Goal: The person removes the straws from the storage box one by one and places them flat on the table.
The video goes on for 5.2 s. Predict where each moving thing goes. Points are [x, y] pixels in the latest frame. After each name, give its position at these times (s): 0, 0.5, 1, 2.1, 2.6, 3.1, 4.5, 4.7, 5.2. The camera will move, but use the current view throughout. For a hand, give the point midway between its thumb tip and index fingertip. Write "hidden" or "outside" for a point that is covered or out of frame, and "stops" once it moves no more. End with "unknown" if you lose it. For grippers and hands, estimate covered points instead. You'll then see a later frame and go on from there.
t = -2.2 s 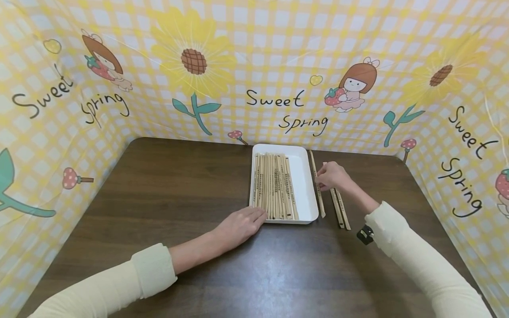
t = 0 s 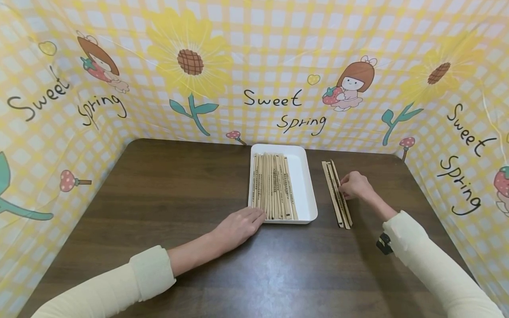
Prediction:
paper-wrapped straw: hidden hidden hidden [291, 187] [291, 187] [290, 187] [290, 184] [294, 181] [307, 181]
right hand: [331, 187] [329, 188] [328, 185] [294, 179] [284, 184] [286, 188] [286, 183] [288, 181] [296, 177]

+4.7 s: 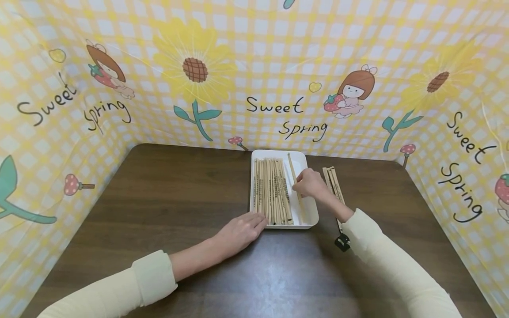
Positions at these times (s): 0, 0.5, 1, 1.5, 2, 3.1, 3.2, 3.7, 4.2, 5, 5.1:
paper-wrapped straw: [296, 186] [308, 186] [320, 187] [331, 190] [342, 195] [347, 198] stops
right hand: [289, 186] [298, 182] [309, 185] [320, 187] [330, 189] [335, 195] [335, 196] [335, 195] [334, 195] [329, 191] [326, 190]

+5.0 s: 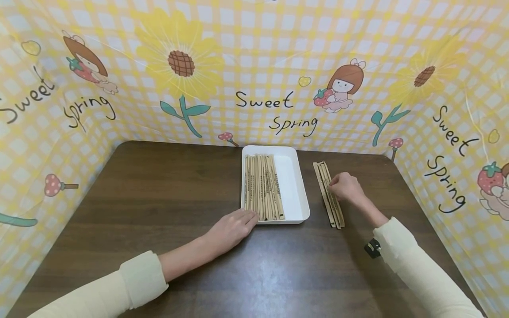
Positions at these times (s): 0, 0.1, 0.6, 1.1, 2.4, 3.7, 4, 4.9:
paper-wrapped straw: hidden hidden [278, 187] [278, 187] [279, 187] [285, 179] [290, 179] [308, 183]
right hand: [320, 187] [317, 185] [298, 178] [282, 180] [271, 183] [276, 175] [282, 174] [298, 177]

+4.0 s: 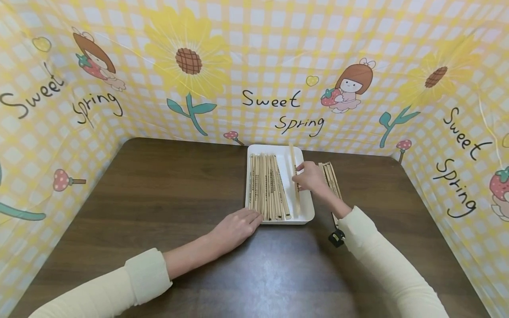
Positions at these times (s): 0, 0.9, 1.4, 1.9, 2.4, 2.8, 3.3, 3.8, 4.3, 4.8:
paper-wrapped straw: [295, 179] [314, 183] [326, 187] [339, 191] [344, 194] stops
right hand: [287, 174] [303, 177] [315, 181] [326, 185] [330, 188] [331, 189] [331, 190] [332, 190] [333, 189] [319, 181]

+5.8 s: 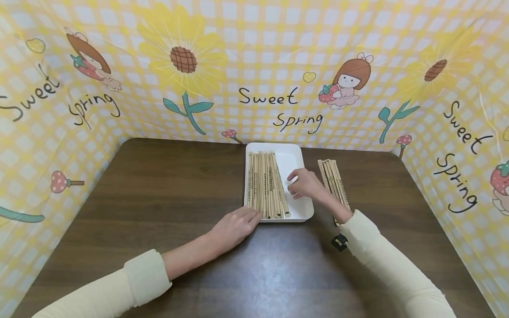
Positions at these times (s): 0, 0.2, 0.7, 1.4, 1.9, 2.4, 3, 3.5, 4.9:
paper-wrapped straw: [282, 184] [282, 184] [281, 184] [287, 182] [292, 178] [297, 175] [313, 176] [325, 181] [346, 189]
right hand: [280, 184] [277, 187] [274, 188] [279, 186] [285, 181] [290, 178] [304, 177] [317, 180] [336, 195]

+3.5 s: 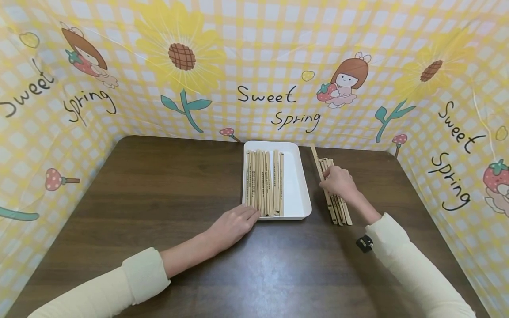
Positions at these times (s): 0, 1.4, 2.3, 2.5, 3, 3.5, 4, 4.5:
paper-wrapped straw: [323, 179] [343, 188] stops
right hand: [314, 178] [334, 193] [334, 193] [334, 192] [326, 184] [294, 178] [281, 179] [277, 181]

